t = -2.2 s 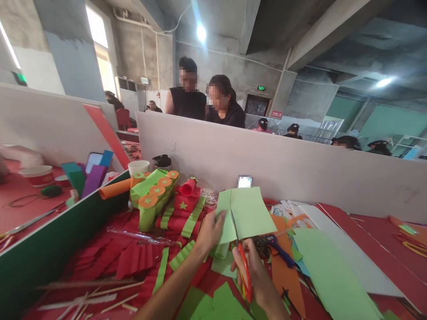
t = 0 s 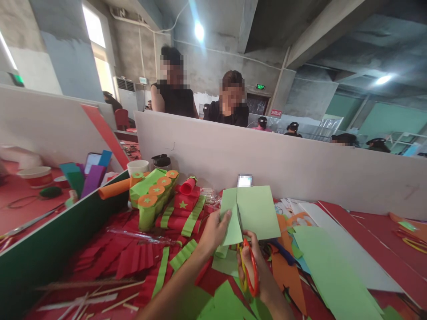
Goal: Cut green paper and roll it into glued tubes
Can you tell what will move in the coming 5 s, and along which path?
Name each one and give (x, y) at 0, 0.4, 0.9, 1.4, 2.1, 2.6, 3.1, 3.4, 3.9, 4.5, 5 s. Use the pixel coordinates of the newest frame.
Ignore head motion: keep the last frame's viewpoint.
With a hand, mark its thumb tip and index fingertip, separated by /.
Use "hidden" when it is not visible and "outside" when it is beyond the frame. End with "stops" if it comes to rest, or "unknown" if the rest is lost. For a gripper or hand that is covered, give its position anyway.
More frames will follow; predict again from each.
red and yellow scissors: (246, 251) (246, 249) (248, 248) (250, 246) (250, 246) (254, 244) (254, 243) (254, 242) (257, 240) stops
light green paper sheet: (258, 212) (258, 213) (256, 213) (256, 211) (254, 211) (262, 211) (262, 211) (261, 210) (267, 213) (273, 216) (274, 216)
light green paper strip: (231, 217) (231, 217) (231, 218) (234, 222) (234, 220) (239, 226) (240, 226) (239, 226) (244, 231) (246, 235) (247, 235)
left hand: (234, 212)/(232, 223) (234, 212)/(234, 224) (233, 213)/(233, 224) (239, 215)/(236, 227) (238, 215)/(237, 225) (245, 220)/(243, 233) (245, 219)/(244, 231) (245, 220)/(246, 229) (248, 222)/(250, 235) (252, 226)/(252, 237) (253, 228)/(252, 239)

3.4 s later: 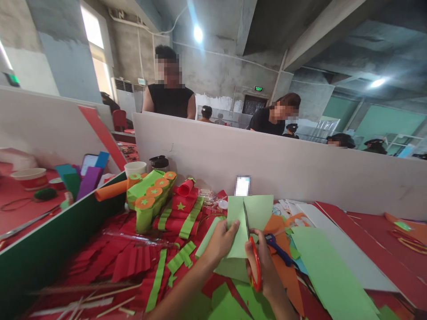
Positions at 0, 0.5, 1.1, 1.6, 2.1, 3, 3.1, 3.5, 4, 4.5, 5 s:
red and yellow scissors: (252, 244) (255, 241) (258, 241) (258, 241) (261, 242) (264, 243) (266, 243) (248, 249) (225, 304) (227, 298) (227, 298)
light green paper sheet: (258, 212) (264, 214) (270, 217) (271, 218) (273, 220) (278, 223) (273, 240) stops
light green paper strip: (237, 228) (242, 232) (244, 237) (245, 237) (246, 240) (249, 245) (250, 246) (225, 213) (224, 215) (235, 234) (259, 224)
left hand: (243, 221)/(243, 231) (246, 223)/(248, 236) (250, 228)/(250, 238) (251, 229)/(249, 241) (253, 231)/(251, 243) (256, 235)/(253, 247) (256, 235)/(254, 246) (231, 210)/(232, 218) (231, 212)/(231, 222) (242, 229)/(239, 236) (241, 223)/(239, 231)
right hand: (247, 240)/(245, 236) (250, 240)/(250, 235) (254, 237)/(253, 233) (254, 236)/(253, 234) (257, 235)/(256, 233) (259, 234)/(258, 232) (260, 234)/(260, 232) (242, 246)/(243, 240) outside/(231, 302) (243, 263)/(237, 267) (263, 234)/(262, 237)

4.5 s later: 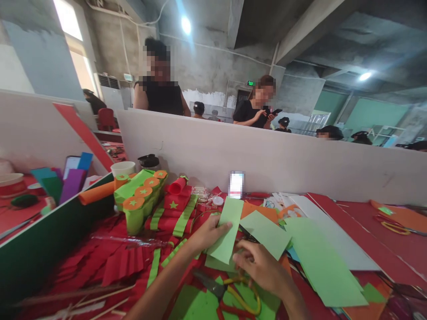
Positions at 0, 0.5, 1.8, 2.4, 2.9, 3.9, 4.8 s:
light green paper sheet: (266, 233) (266, 233) (266, 233) (260, 226) (268, 224) (245, 245) (242, 254)
light green paper strip: (227, 229) (251, 218) (207, 265) stops
left hand: (235, 224)/(233, 231) (235, 218)/(233, 226) (220, 234)/(225, 232) (224, 241)/(225, 238) (227, 237)/(229, 234) (242, 248)/(245, 237) (238, 231)/(239, 213)
right hand: (236, 256)/(232, 261) (257, 227)/(255, 230) (247, 254)/(237, 249) (257, 245)/(254, 234) (277, 234)/(273, 232) (269, 234)/(267, 244) unknown

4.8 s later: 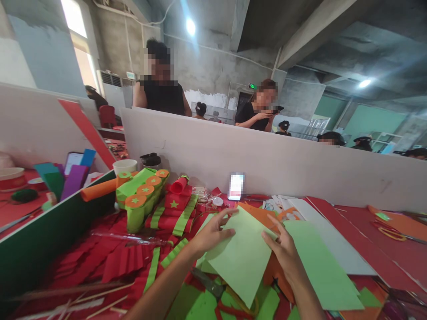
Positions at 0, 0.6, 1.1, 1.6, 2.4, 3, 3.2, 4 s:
light green paper sheet: (242, 253) (246, 256) (249, 242) (249, 252) (250, 253) (244, 248) (244, 250) (233, 223)
left hand: (238, 232)/(239, 214) (237, 224)/(243, 226) (235, 221)/(231, 225) (239, 233)/(242, 226) (243, 256)/(248, 232) (239, 237)/(242, 227) (240, 240)/(244, 229) (220, 220)/(228, 211)

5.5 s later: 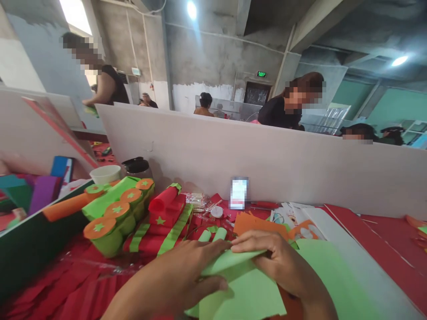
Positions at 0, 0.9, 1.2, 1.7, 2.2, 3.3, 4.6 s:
light green paper sheet: (242, 277) (229, 240) (233, 229) (246, 230) (250, 238) (225, 266) (214, 255)
left hand: (226, 289)/(230, 246) (227, 242)/(231, 228) (235, 241)/(236, 228) (242, 260)/(250, 237) (224, 239)/(234, 222) (209, 255)/(218, 264) (196, 257)/(204, 271)
right hand: (250, 258)/(230, 253) (245, 244)/(238, 208) (230, 232)/(229, 215) (228, 232)/(235, 229) (227, 244)/(238, 242) (219, 300)/(217, 277) (214, 268)/(214, 256)

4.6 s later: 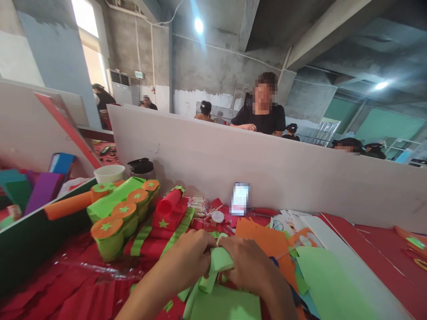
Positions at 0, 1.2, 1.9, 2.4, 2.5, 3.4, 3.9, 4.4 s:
light green paper sheet: (221, 259) (243, 270) (233, 232) (228, 219) (227, 218) (228, 214) stops
left hand: (205, 259)/(213, 273) (221, 261)/(246, 270) (221, 226)/(217, 234) (215, 218)/(213, 216) stops
right hand: (221, 272)/(220, 260) (228, 288)/(232, 278) (237, 245)/(232, 225) (254, 222)/(249, 209) (256, 222)/(251, 207) (251, 217)/(248, 220) (254, 215)/(248, 215) (255, 215)/(251, 221)

